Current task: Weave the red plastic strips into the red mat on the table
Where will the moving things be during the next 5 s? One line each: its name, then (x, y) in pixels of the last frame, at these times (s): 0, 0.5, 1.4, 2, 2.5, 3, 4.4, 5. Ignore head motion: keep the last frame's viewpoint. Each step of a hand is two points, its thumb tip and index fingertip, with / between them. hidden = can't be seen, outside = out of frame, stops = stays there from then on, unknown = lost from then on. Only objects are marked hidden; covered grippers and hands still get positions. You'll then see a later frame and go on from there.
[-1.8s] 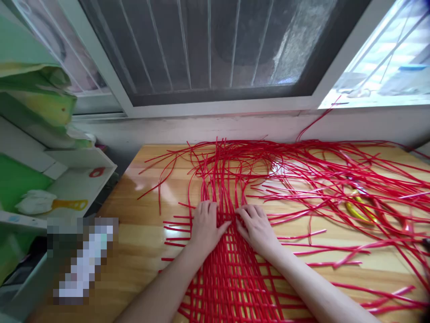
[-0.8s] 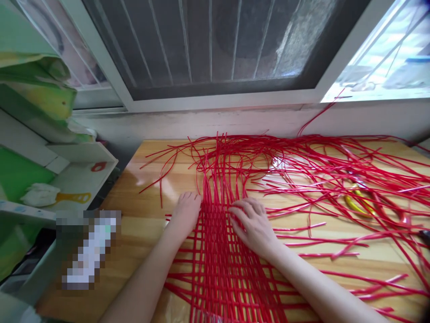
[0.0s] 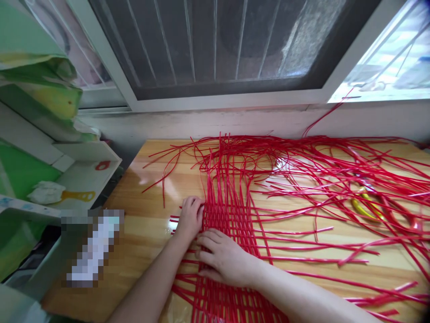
left hand: (201, 206)/(206, 203) (200, 208)/(205, 201) (204, 207)/(209, 200) (225, 217)/(219, 202) (224, 215)/(219, 205) (230, 219)/(224, 206) (86, 272)/(69, 264) (81, 273)/(66, 266)
right hand: (199, 274)/(200, 260) (203, 261)/(202, 256) (203, 258)/(199, 248) (233, 210)/(234, 200) (237, 215)/(234, 206) stops

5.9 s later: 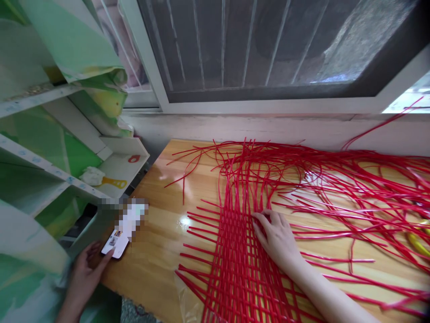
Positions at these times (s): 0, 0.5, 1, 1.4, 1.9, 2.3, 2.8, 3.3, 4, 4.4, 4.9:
left hand: (112, 248)/(101, 241) (121, 251)/(103, 240) (107, 244)/(94, 240) (245, 223)/(241, 209) (239, 215)/(234, 210) (243, 219)/(241, 210) (246, 219)/(240, 204) (248, 221)/(240, 199) (262, 236)/(255, 213) (259, 228)/(254, 211) (273, 217)/(273, 214)
right hand: (256, 224)/(253, 214) (256, 223)/(253, 214) (256, 223)/(253, 215) (257, 224)/(255, 215) (259, 225)/(253, 215) (269, 216)/(263, 212) (325, 212)/(318, 211) (316, 220)/(319, 228) (286, 227)/(284, 225) (292, 210)/(292, 215) (288, 215)/(284, 219)

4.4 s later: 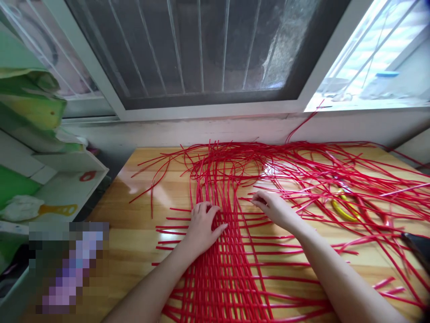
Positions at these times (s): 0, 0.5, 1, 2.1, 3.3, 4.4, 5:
red woven mat: (220, 266) (219, 263) (220, 264) (219, 262) (220, 259) stops
red plastic strip: (288, 197) (285, 203) (278, 203) (274, 202) (278, 205) (276, 201) (269, 207)
left hand: (226, 224)/(221, 209) (239, 210)/(238, 207) (241, 212)/(237, 200) (241, 211)/(235, 195) (240, 215)/(238, 202) (242, 192)/(242, 189) (230, 204)/(231, 199)
right hand: (253, 201)/(254, 205) (251, 206)/(249, 210) (252, 199)/(251, 203) (246, 196)/(244, 195) (253, 202)/(249, 205) (251, 197)/(247, 195) (247, 201)/(243, 196)

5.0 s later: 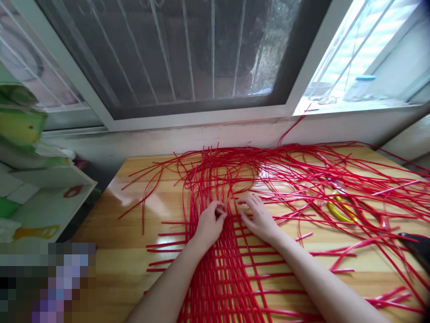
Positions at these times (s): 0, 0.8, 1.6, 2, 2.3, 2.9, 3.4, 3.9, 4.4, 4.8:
red plastic strip: (265, 215) (264, 221) (262, 219) (259, 217) (257, 215) (258, 209) (255, 211) stops
left hand: (225, 214)/(226, 208) (229, 210)/(227, 204) (226, 213)/(229, 210) (217, 208)/(218, 200) (217, 207)/(215, 203) (222, 206)/(220, 202) (223, 212)/(223, 210) (213, 206)/(209, 197) (211, 205)/(214, 199) (217, 204)/(215, 198)
right hand: (242, 210)/(238, 205) (232, 212)/(230, 216) (231, 211)/(227, 210) (233, 219)/(227, 207) (224, 217)/(222, 217) (227, 210)/(228, 218) (226, 208)/(226, 214) (227, 214)/(223, 206) (222, 210)/(221, 213) (223, 208)/(223, 214)

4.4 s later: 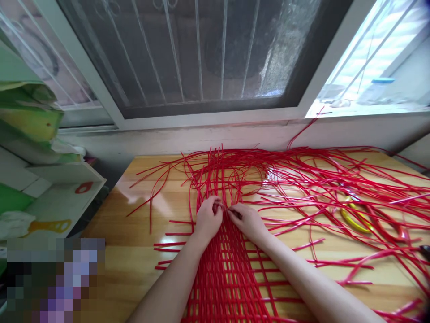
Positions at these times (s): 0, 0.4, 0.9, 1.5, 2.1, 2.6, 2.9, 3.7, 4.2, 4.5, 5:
red plastic strip: (262, 214) (262, 212) (263, 212) (260, 211) (259, 215) (257, 215) (257, 215) (258, 215) (257, 215) (257, 215) (253, 222)
left hand: (219, 207)/(222, 201) (225, 207)/(223, 200) (226, 209)/(222, 199) (220, 213)/(226, 210) (216, 214)/(220, 203) (220, 206)/(220, 204) (215, 203)/(216, 203) (223, 214)/(217, 205) (224, 217)/(228, 208) (224, 211)/(230, 210) (212, 223)/(216, 214)
right hand: (231, 212)/(229, 216) (232, 211)/(231, 216) (233, 209)/(233, 214) (230, 210)/(231, 214) (228, 219)/(223, 210) (230, 215)/(227, 216) (230, 214)/(229, 215) (229, 210)/(230, 216) (230, 209)/(232, 215) (230, 214)/(228, 215) (225, 221)/(219, 213)

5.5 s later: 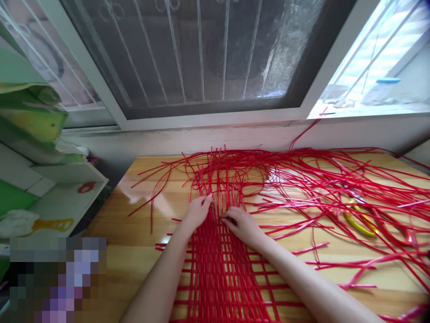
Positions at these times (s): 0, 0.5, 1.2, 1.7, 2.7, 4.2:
left hand: (211, 196)/(215, 204) (212, 196)/(215, 199) (215, 209)/(214, 206) (215, 207)/(217, 204) (211, 218)/(211, 210) (211, 206)/(211, 202)
right hand: (225, 219)/(221, 220) (225, 220)/(222, 222) (226, 218)/(223, 219) (227, 215)/(225, 218) (225, 222)/(220, 212) (217, 212)/(215, 212)

